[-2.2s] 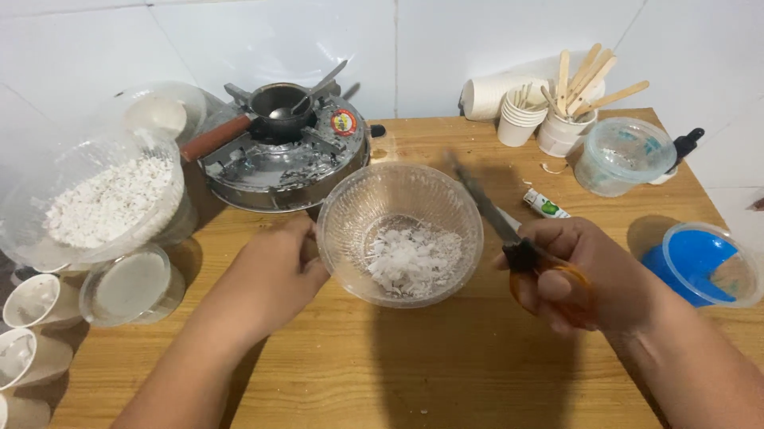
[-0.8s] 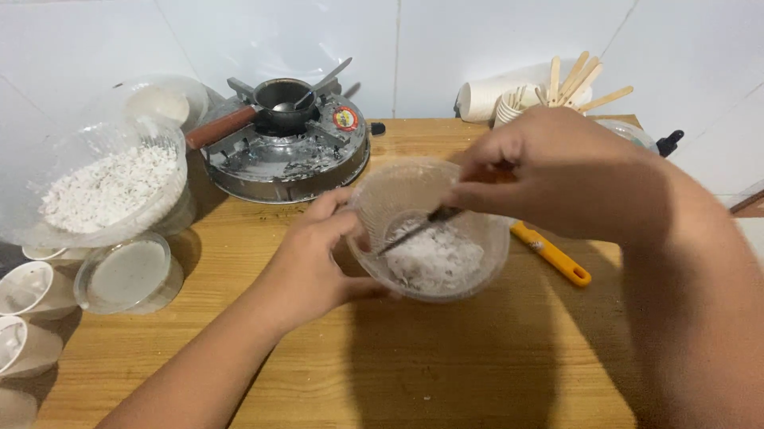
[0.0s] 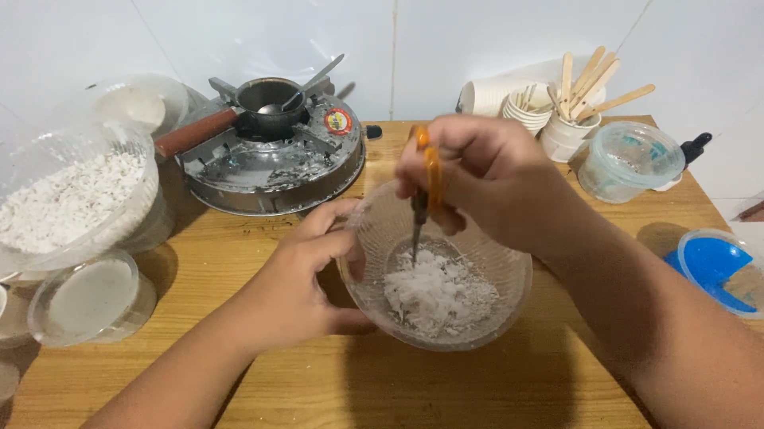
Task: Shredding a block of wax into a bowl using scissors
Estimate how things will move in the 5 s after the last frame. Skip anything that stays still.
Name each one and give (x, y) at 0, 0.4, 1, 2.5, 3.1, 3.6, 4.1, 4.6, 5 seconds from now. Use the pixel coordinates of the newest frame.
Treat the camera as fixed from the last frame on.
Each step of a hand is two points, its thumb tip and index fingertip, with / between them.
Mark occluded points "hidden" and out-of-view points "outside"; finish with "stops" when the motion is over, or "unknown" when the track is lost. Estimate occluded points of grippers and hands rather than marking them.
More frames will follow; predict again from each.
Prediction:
orange-handled scissors: (421, 197) (426, 214) (428, 231) (411, 259) (384, 282) (386, 293) (409, 286) (401, 299) (408, 293)
clear ribbed plastic bowl with wax shavings: (434, 265) (437, 264) (438, 265) (431, 289) (412, 321) (415, 326) (412, 307) (402, 301) (403, 303)
left hand: (384, 320)/(354, 284) (382, 321)/(363, 277) (384, 321)/(355, 278) (357, 256)/(346, 188) (341, 291)/(377, 208) (341, 295)/(383, 233) (367, 256)/(403, 218) (354, 246)/(400, 205) (352, 262)/(402, 208)
right hand: (408, 164)/(420, 192) (414, 204)/(406, 183) (396, 228)/(404, 220) (397, 225)/(395, 256) (384, 280)/(377, 275) (401, 301)/(355, 251) (426, 293)/(392, 233) (408, 322)/(383, 262) (420, 310)/(401, 270)

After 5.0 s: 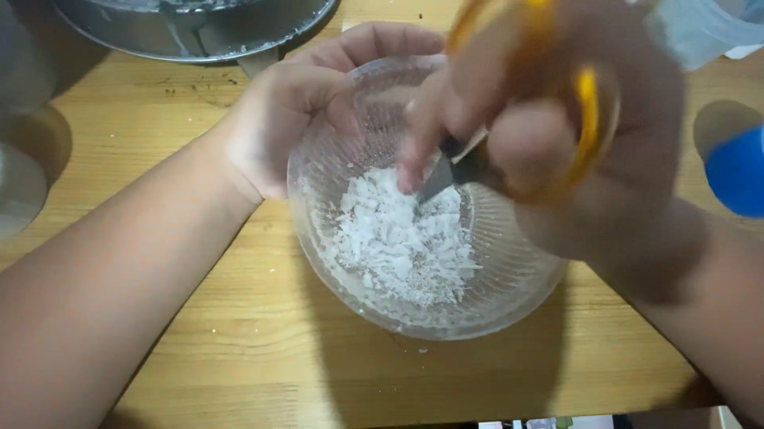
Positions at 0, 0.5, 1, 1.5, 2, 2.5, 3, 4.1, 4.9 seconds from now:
orange-handled scissors: (480, 157) (510, 159) (493, 172) (503, 172) (541, 172) (504, 181) (532, 177) (544, 169) (541, 172)
clear ribbed plastic bowl with wax shavings: (427, 198) (448, 215) (450, 219) stops
left hand: (350, 130)/(432, 47) (361, 151)/(441, 69) (377, 154)/(493, 69) (375, 141)/(449, 74) (367, 146)/(454, 72) stops
right hand: (534, 184)/(455, 119) (550, 209)/(492, 158) unknown

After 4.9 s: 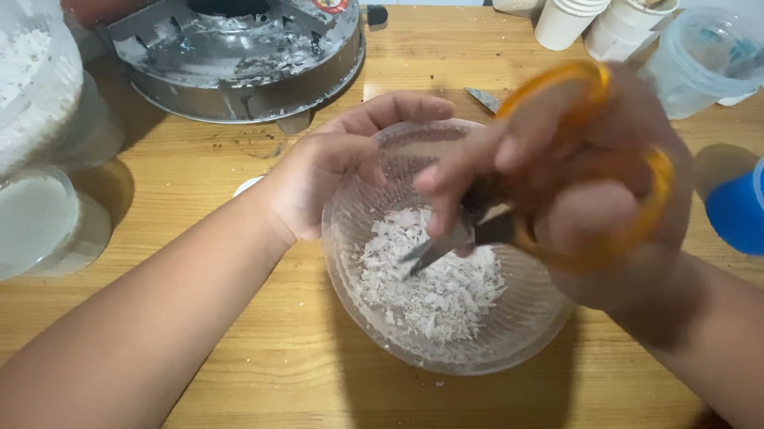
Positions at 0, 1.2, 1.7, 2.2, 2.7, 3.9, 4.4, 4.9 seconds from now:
orange-handled scissors: (501, 214) (503, 177) (599, 143) (537, 50) (511, 37) (550, 18) outside outside
clear ribbed plastic bowl with wax shavings: (449, 245) (455, 247) (452, 219) (457, 190) (454, 189) (535, 144) (535, 144) (516, 145)
left hand: (371, 180)/(441, 117) (399, 153)/(469, 133) (375, 177)/(423, 105) (370, 127)/(395, 77) (368, 131)/(395, 89) (338, 50)/(336, 28) (364, 122)/(360, 29) (344, 125)/(379, 66)
right hand: (586, 208)/(516, 159) (545, 155)/(515, 136) outside/(605, 157) outside outside outside/(482, 8) outside unknown

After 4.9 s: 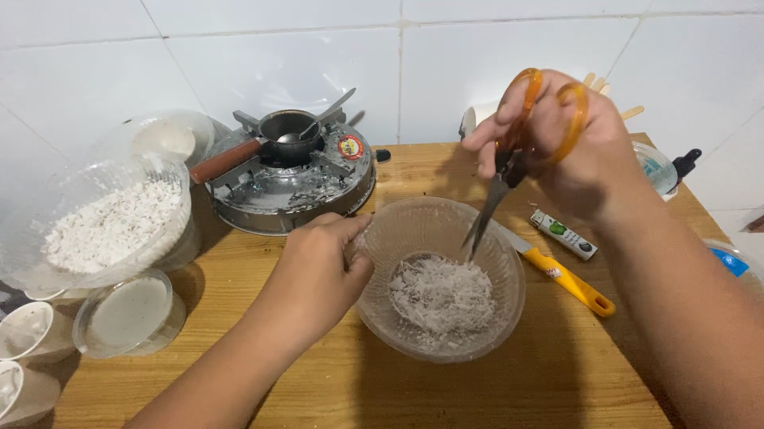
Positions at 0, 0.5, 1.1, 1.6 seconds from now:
orange-handled scissors: (510, 169) (504, 165) (484, 161) (485, 177)
right hand: (545, 104)/(508, 124) (531, 105)/(505, 119) (460, 149)/(475, 124) (491, 125)/(471, 126)

